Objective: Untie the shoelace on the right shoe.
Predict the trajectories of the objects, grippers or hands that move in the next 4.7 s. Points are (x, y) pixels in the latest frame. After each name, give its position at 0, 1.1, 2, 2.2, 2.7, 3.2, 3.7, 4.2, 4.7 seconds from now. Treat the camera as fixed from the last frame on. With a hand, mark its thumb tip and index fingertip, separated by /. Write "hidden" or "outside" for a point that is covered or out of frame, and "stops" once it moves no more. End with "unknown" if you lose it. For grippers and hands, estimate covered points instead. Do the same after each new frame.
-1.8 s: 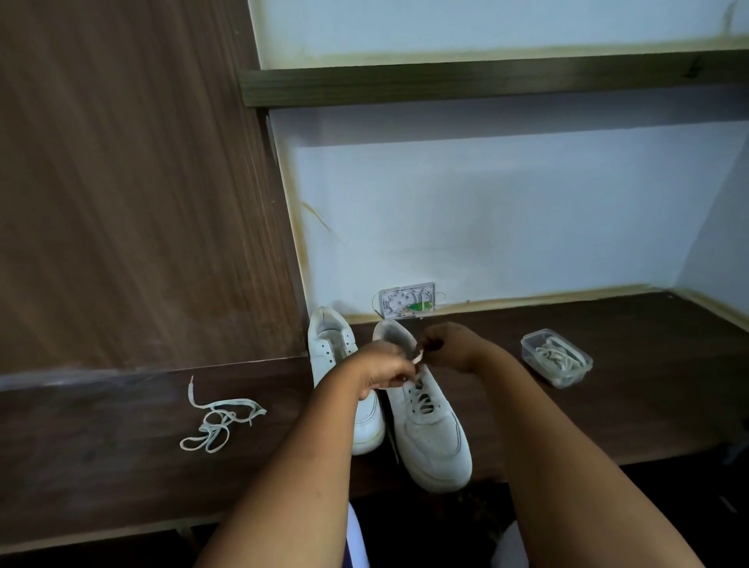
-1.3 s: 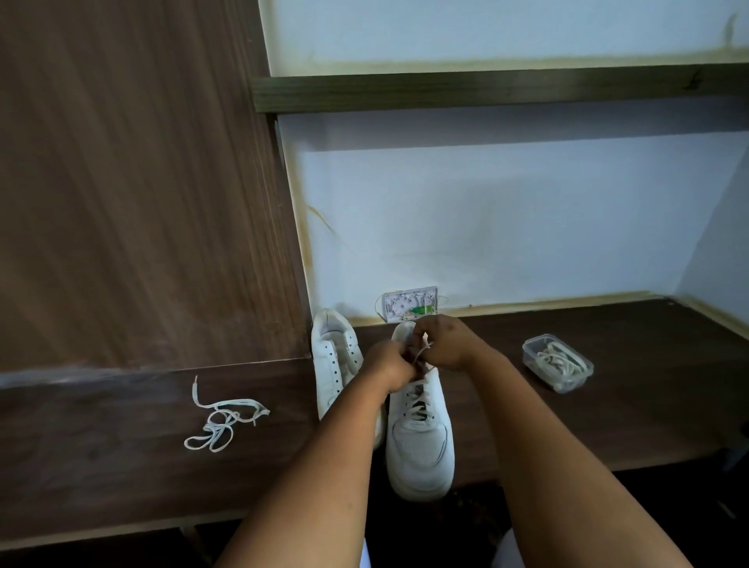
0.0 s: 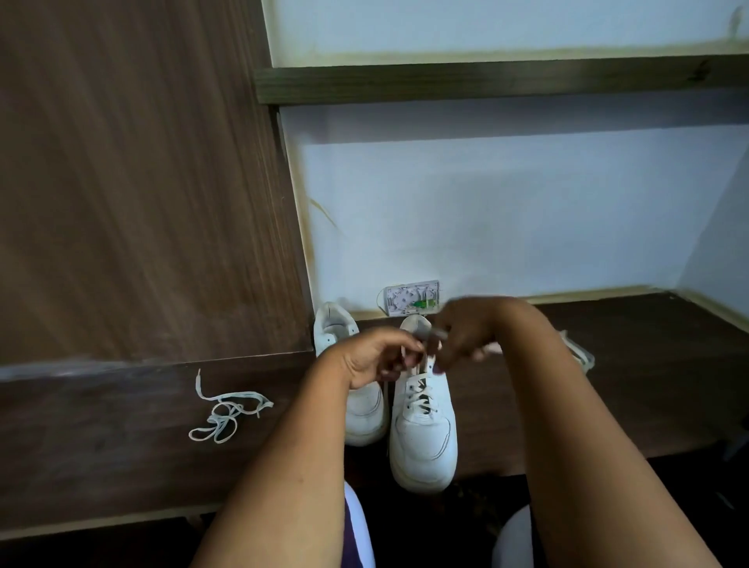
white sneaker: (423, 409) (423, 409) (431, 409) (430, 409) (431, 408) (434, 406) (438, 395) stops
white shoelace: (421, 377) (409, 386) (428, 396) (428, 397) (422, 395) (421, 388) (459, 356) (460, 386) (449, 380)
left hand: (424, 361)/(419, 369) (387, 379)/(389, 389) (418, 338)/(400, 360) (422, 341)/(401, 358) (407, 365)/(403, 374) (404, 370)/(406, 376) (411, 359)/(412, 375) (421, 355)/(418, 322) (426, 343)/(427, 340)
right hand: (440, 371)/(439, 359) (452, 364)/(444, 368) (434, 359)/(425, 362) (439, 359)/(426, 358) (421, 359)/(427, 359) (420, 375)/(420, 380) (540, 253)/(541, 282) (443, 351)/(454, 354) (441, 343)/(448, 364)

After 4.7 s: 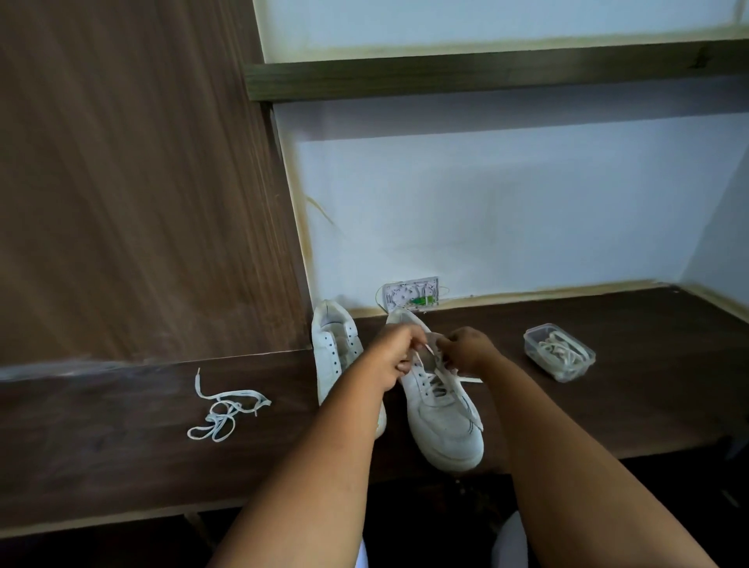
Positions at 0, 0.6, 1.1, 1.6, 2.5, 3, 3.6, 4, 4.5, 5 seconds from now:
white sneaker: (435, 394) (432, 391) (432, 392) (430, 392) (419, 395) stops
white shoelace: (445, 377) (417, 357) (433, 387) (462, 351) (434, 389) (435, 389) (434, 383) (434, 388) (424, 386) (418, 386)
left hand: (422, 340)/(423, 337) (406, 299)/(414, 288) (397, 351)/(397, 357) (420, 365)/(418, 373) (417, 365)/(413, 378) (394, 342)/(392, 353) (413, 345)/(412, 348) (417, 376)/(413, 384) (421, 369)/(389, 384) (401, 344)/(387, 384)
right hand: (438, 340)/(445, 361) (431, 335)/(431, 330) (404, 362)/(441, 382) (472, 296)/(467, 301) (430, 362)/(418, 355) (427, 352)/(412, 353) (439, 350)/(414, 352) stops

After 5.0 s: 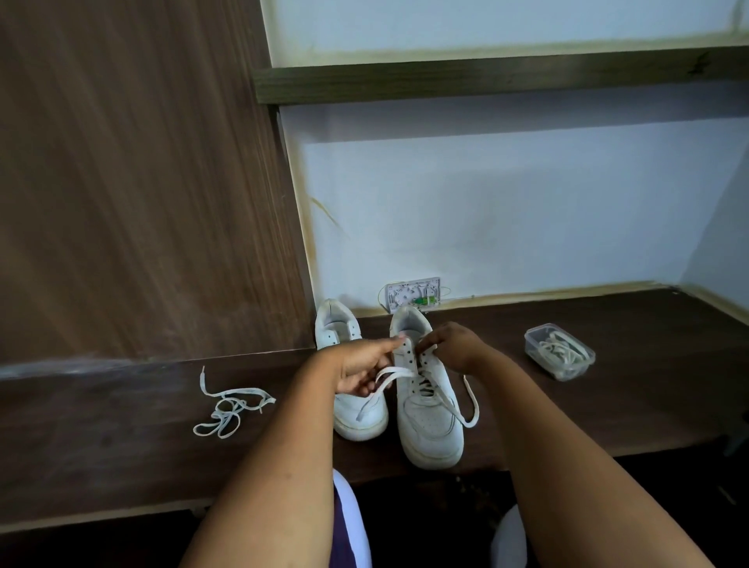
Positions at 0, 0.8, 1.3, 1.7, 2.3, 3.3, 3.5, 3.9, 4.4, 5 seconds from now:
white shoelace: (421, 384) (428, 388) (427, 387) (439, 389) (420, 382) (417, 375) (421, 376) (427, 373) (426, 353) (414, 352)
left hand: (405, 343)/(391, 382) (407, 346)/(392, 335) (427, 361)/(411, 371) (444, 361)/(438, 369) (420, 368)/(421, 359) (416, 361)/(412, 354) (419, 372)/(424, 368) (430, 353)/(431, 350) (433, 343)/(433, 327) (412, 280)/(425, 288)
right hand: (445, 351)/(413, 351) (436, 359)/(444, 368) (438, 354)/(445, 375) (442, 355)/(452, 370) (429, 387)/(425, 369) (436, 382)/(426, 366) (434, 362)/(435, 366) (430, 347)/(425, 343) (443, 327)/(438, 328) (434, 360)/(440, 362)

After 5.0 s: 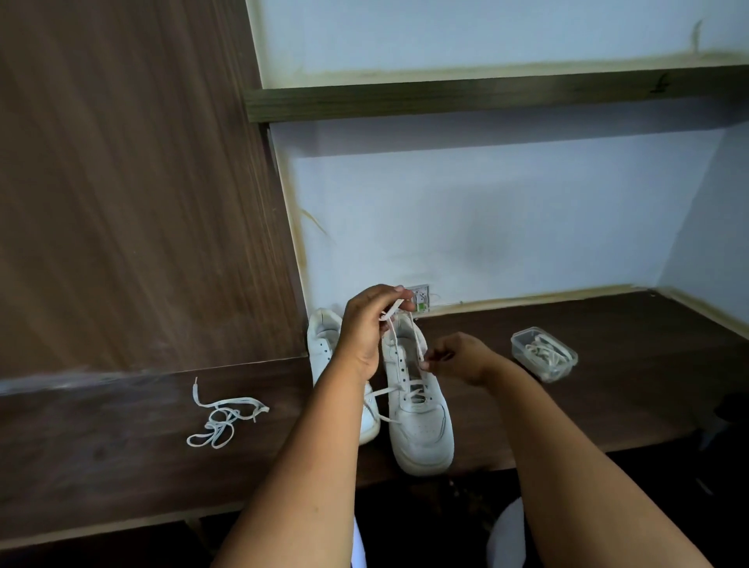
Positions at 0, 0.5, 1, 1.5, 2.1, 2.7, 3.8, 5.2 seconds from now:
white sneaker: (417, 396) (416, 397) (421, 400) (423, 401) (422, 400) (423, 402) (434, 378) (436, 380)
white shoelace: (403, 357) (415, 411) (407, 397) (412, 407) (439, 388) (433, 399) (453, 348) (447, 357)
left hand: (400, 288)/(412, 296) (410, 418)/(403, 432) (395, 364)/(393, 372) (404, 384)/(396, 398) (418, 407)/(403, 406) (413, 357)/(398, 379) (408, 351)/(399, 359) (435, 358)/(434, 359)
right hand: (423, 364)/(429, 366) (461, 372)/(473, 382) (429, 367)/(432, 376) (423, 414)/(433, 409) (505, 374)/(509, 369) (421, 390)/(417, 387) (519, 269)/(500, 296) (472, 290)/(459, 288)

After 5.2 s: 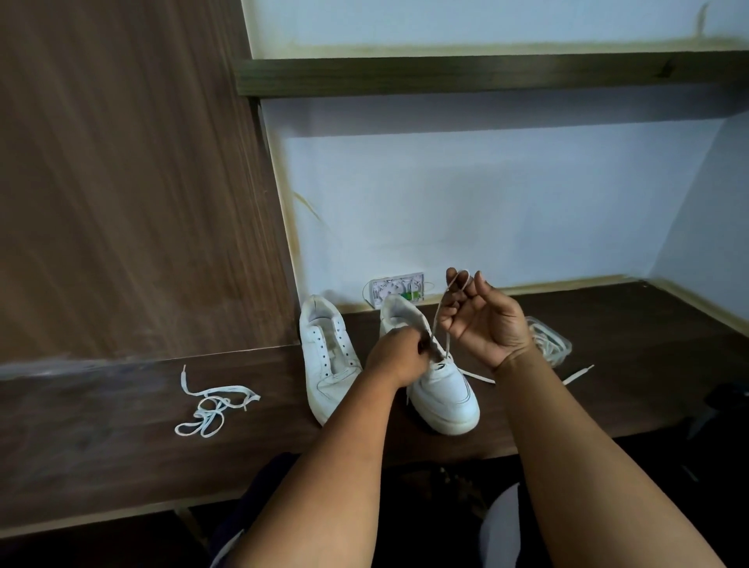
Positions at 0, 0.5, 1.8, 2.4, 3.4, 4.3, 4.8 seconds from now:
white sneaker: (431, 369) (409, 375) stops
white shoelace: (445, 345) (441, 345) (434, 374) (407, 362) (418, 382) (411, 381) (385, 363)
left hand: (430, 347)/(429, 348) (388, 281)/(401, 292) (355, 267)/(366, 279) (401, 328)/(401, 346) (403, 371)/(402, 366) (405, 370)/(402, 376) (371, 322)/(361, 347)
right hand: (472, 277)/(458, 276) (447, 298)/(442, 315) (422, 309)/(419, 305) (390, 309)/(392, 335) (421, 381)/(422, 372) (413, 336)/(428, 349) (424, 352)/(427, 361)

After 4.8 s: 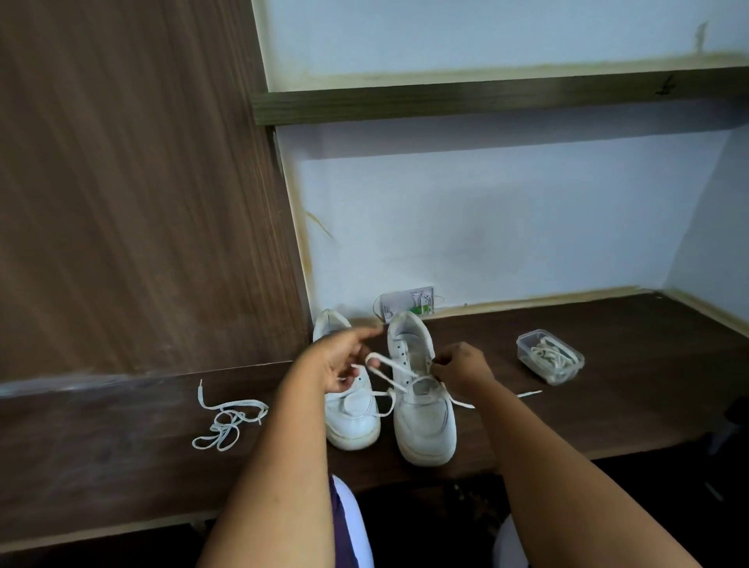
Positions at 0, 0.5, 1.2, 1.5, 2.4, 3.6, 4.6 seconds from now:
white shoelace: (396, 377) (432, 391) (312, 352) (378, 398) (354, 379) (369, 401) (378, 380)
left hand: (381, 337)/(372, 361) (417, 374)/(418, 371) (289, 317)/(289, 319) (359, 369)/(347, 361) (401, 376)/(407, 380) (381, 360)/(371, 337) (368, 342)/(380, 344)
right hand: (435, 366)/(438, 375) (436, 369)/(435, 376) (434, 366)/(435, 365) (413, 384)/(425, 383) (411, 394)/(450, 363) (419, 355)/(413, 358) (398, 401)/(430, 369)

